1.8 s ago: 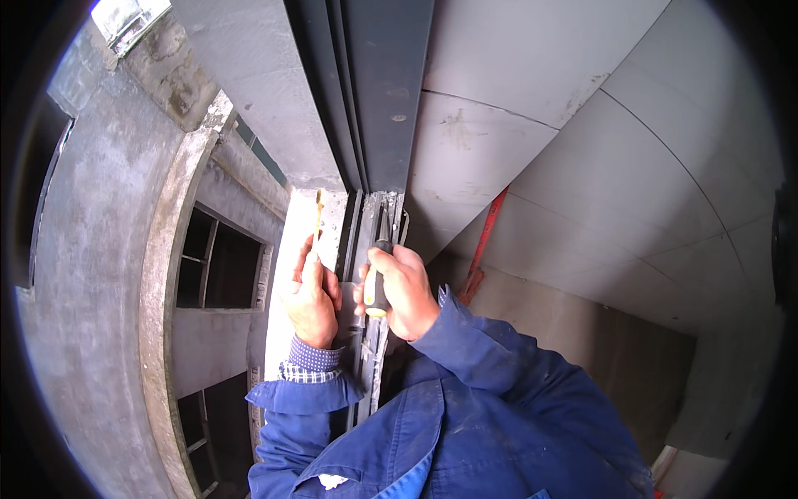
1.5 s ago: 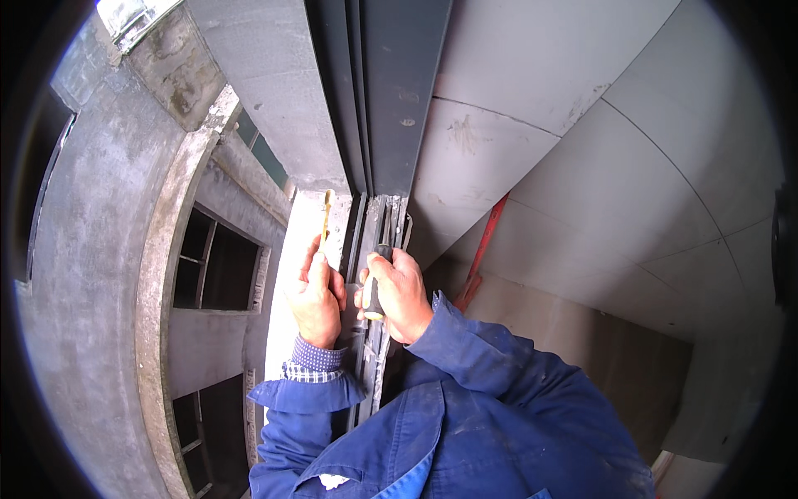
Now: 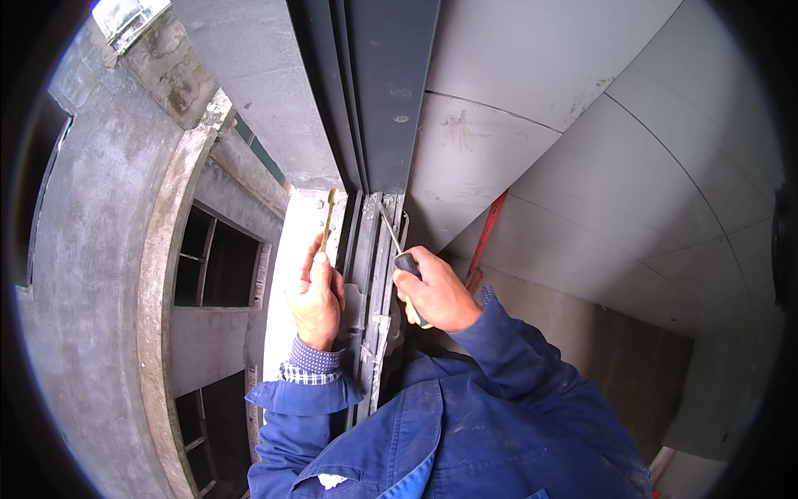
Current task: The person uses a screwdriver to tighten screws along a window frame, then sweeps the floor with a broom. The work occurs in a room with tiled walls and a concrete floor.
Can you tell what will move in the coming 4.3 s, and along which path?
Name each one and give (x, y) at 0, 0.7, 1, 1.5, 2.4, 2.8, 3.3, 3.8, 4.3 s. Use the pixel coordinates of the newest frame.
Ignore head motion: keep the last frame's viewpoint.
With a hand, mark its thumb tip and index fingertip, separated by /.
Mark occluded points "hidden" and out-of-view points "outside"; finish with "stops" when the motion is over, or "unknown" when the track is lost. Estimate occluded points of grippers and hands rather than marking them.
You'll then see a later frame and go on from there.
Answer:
black and yellow screwdriver: (404, 261) (387, 246) (392, 248) (389, 260) (385, 261) (390, 265) (375, 261) (389, 270) (383, 257)
right hand: (396, 273)/(401, 277) (376, 247)/(374, 260) (380, 252)/(380, 265) (379, 265)/(382, 276) (372, 267)/(376, 275) (381, 263)/(379, 277) (366, 264)/(371, 271) (379, 271)/(378, 284) (370, 260)/(374, 269)

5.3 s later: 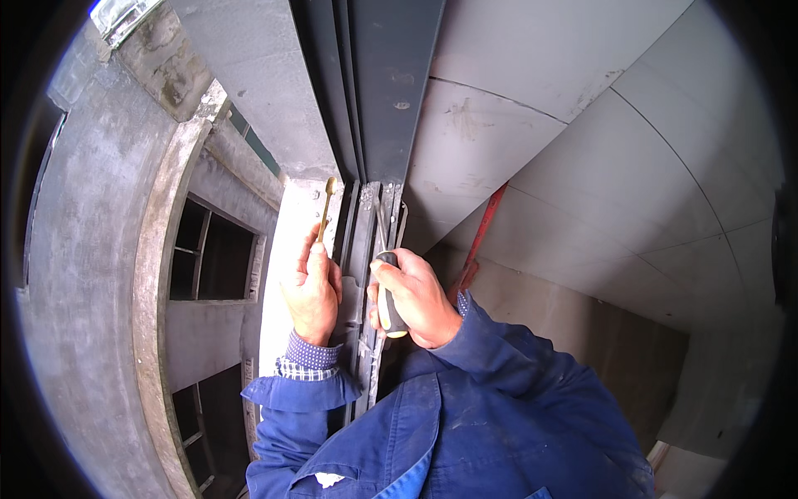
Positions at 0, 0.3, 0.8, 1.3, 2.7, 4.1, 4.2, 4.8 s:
black and yellow screwdriver: (387, 259) (388, 266) (385, 262) (383, 241) (380, 254) (418, 281) (424, 282) (428, 282)
small gold spoon: (324, 216) (324, 215) (324, 216) (324, 216) (323, 215) (348, 237) (352, 228) (354, 222)
left hand: (320, 242)/(320, 222) (319, 243)/(320, 222) (320, 243)/(319, 223) (320, 243)/(320, 223) (318, 243)/(319, 223) (334, 247)/(344, 257) (339, 237)/(350, 249) (345, 225)/(358, 236)
right hand: (374, 262)/(375, 273) (379, 263)/(376, 276) (376, 258)/(373, 272) (370, 240)/(369, 253) (365, 257)/(369, 265) (409, 287)/(406, 289) (413, 287)/(410, 288) (417, 287)/(413, 288)

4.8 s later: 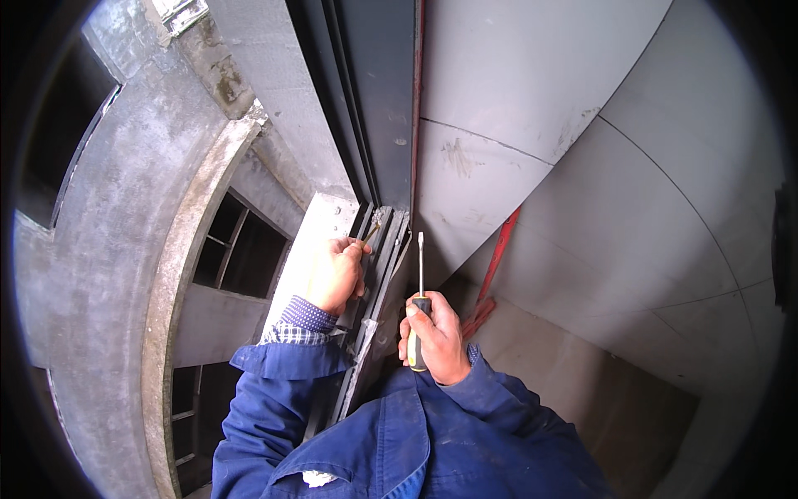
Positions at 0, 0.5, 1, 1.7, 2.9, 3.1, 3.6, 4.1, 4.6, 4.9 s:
black and yellow screwdriver: (421, 303) (415, 303) (411, 299) (427, 297) hidden hidden (415, 297) (435, 294) (429, 298) (427, 297)
small gold spoon: (367, 240) (367, 238) (367, 234) (396, 263) (370, 231) (369, 230) (369, 231) (402, 288) (360, 253) (370, 238)
left hand: (357, 240)/(368, 252) (359, 241)/(369, 252) (355, 239)/(367, 251) (373, 280)/(377, 275) (364, 244)/(373, 235) (360, 243)/(369, 234) (356, 248)/(365, 239) (385, 306)/(400, 296) (346, 270)/(361, 261) (355, 249)/(368, 238)

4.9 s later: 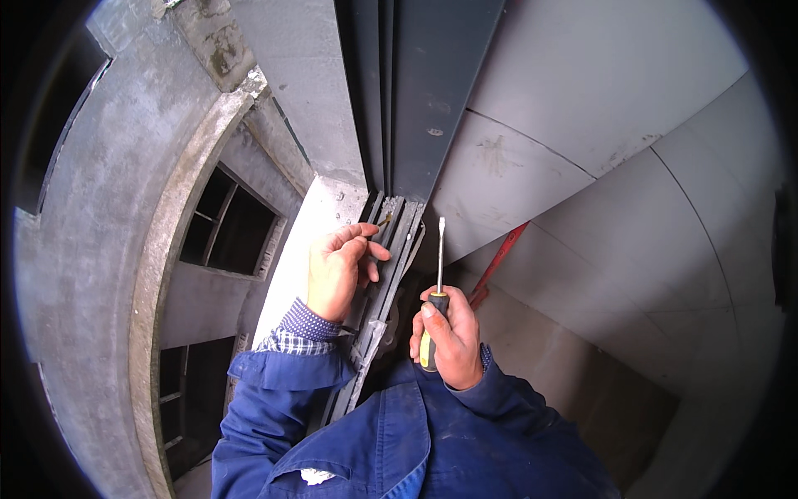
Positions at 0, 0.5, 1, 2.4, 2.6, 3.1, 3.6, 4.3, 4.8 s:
black and yellow screwdriver: (439, 298) (440, 295) (434, 295) (437, 227) (428, 212) (413, 215) (405, 201) (407, 205) (412, 205)
left hand: (361, 241)/(375, 230) (364, 244)/(375, 232) (365, 241)/(377, 228) (380, 241)/(390, 228) (380, 242)/(390, 229) (384, 241)/(392, 229) (383, 243)/(395, 231) (382, 245)/(395, 231) (377, 253)/(391, 239)
right hand: (427, 306)/(423, 298) (427, 302)/(423, 295) (423, 301)/(419, 293) (452, 230)/(465, 216) (436, 205)/(449, 193) (423, 207)/(430, 197) (395, 186)/(404, 178) (403, 191)/(413, 183) (413, 188)/(424, 180)

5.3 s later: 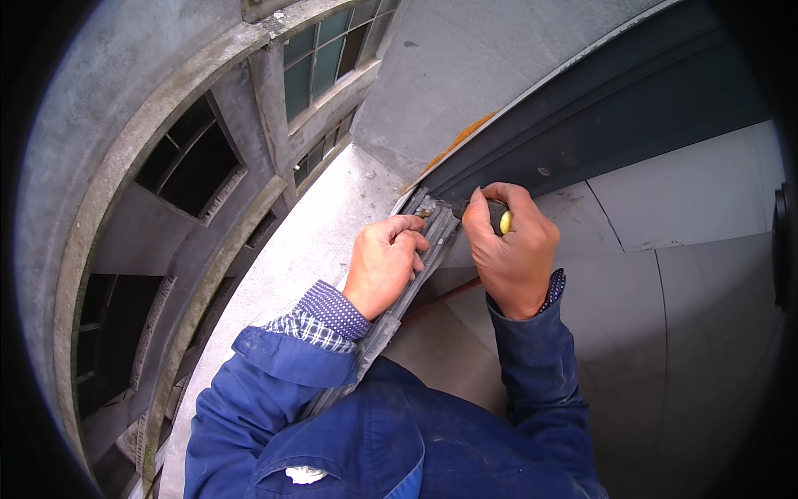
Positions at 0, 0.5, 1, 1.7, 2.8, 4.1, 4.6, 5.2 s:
black and yellow screwdriver: (473, 212) (476, 224) (485, 225) (500, 243) (469, 238) (492, 249) (467, 235) (459, 235)
small gold spoon: (419, 220) (414, 217) (418, 215) (428, 239) (412, 214) (426, 235) (406, 223) (412, 216)
left hand: (408, 237)/(422, 228) (405, 235)/(418, 226) (402, 235)/(417, 226) (405, 262)/(421, 251) (396, 232)/(408, 221) (401, 257)/(418, 252) (389, 242)/(402, 234) (396, 234)/(409, 227)
right hand: (476, 197)/(488, 194) (486, 212)/(496, 208) (495, 218)/(507, 214) (515, 245)/(527, 241) (481, 244)/(492, 236) (506, 264)/(521, 256) (471, 246)/(490, 239) (458, 246)/(481, 238)

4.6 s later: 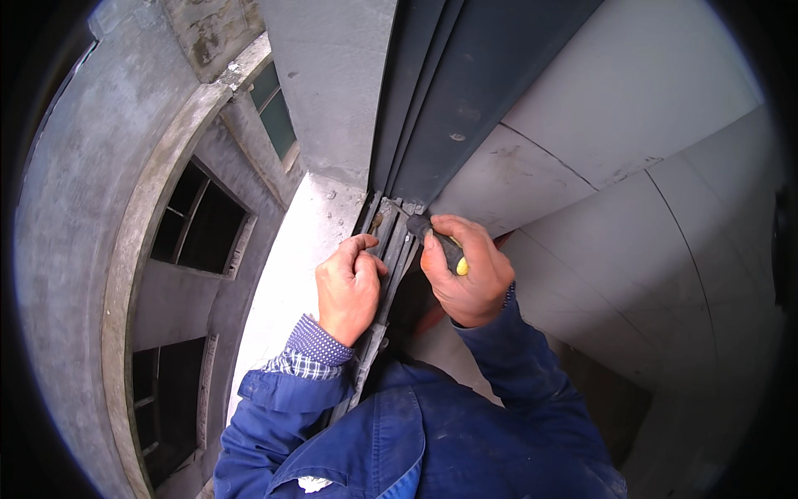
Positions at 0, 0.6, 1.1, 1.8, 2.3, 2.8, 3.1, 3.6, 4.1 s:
black and yellow screwdriver: (420, 227) (412, 229) (415, 229) (449, 235) (448, 238) (451, 235) (454, 237) (456, 242) (457, 248)
small gold spoon: (372, 231) (376, 223) (376, 223) (418, 263) (372, 238) (379, 216) stops
left hand: (360, 254)/(373, 242) (363, 245)/(378, 234) (364, 245)/(377, 233) (395, 278)/(411, 270) (352, 259)/(369, 250) (364, 232)/(379, 221) (365, 234)/(379, 223) stops
right hand: (430, 237)/(443, 224) (416, 241)/(433, 226) (427, 237)/(440, 223) (478, 250)/(479, 238) (467, 251)/(478, 236) (473, 249)/(484, 236) (477, 250)/(487, 236) (478, 254)/(488, 243) (479, 259)/(487, 247)

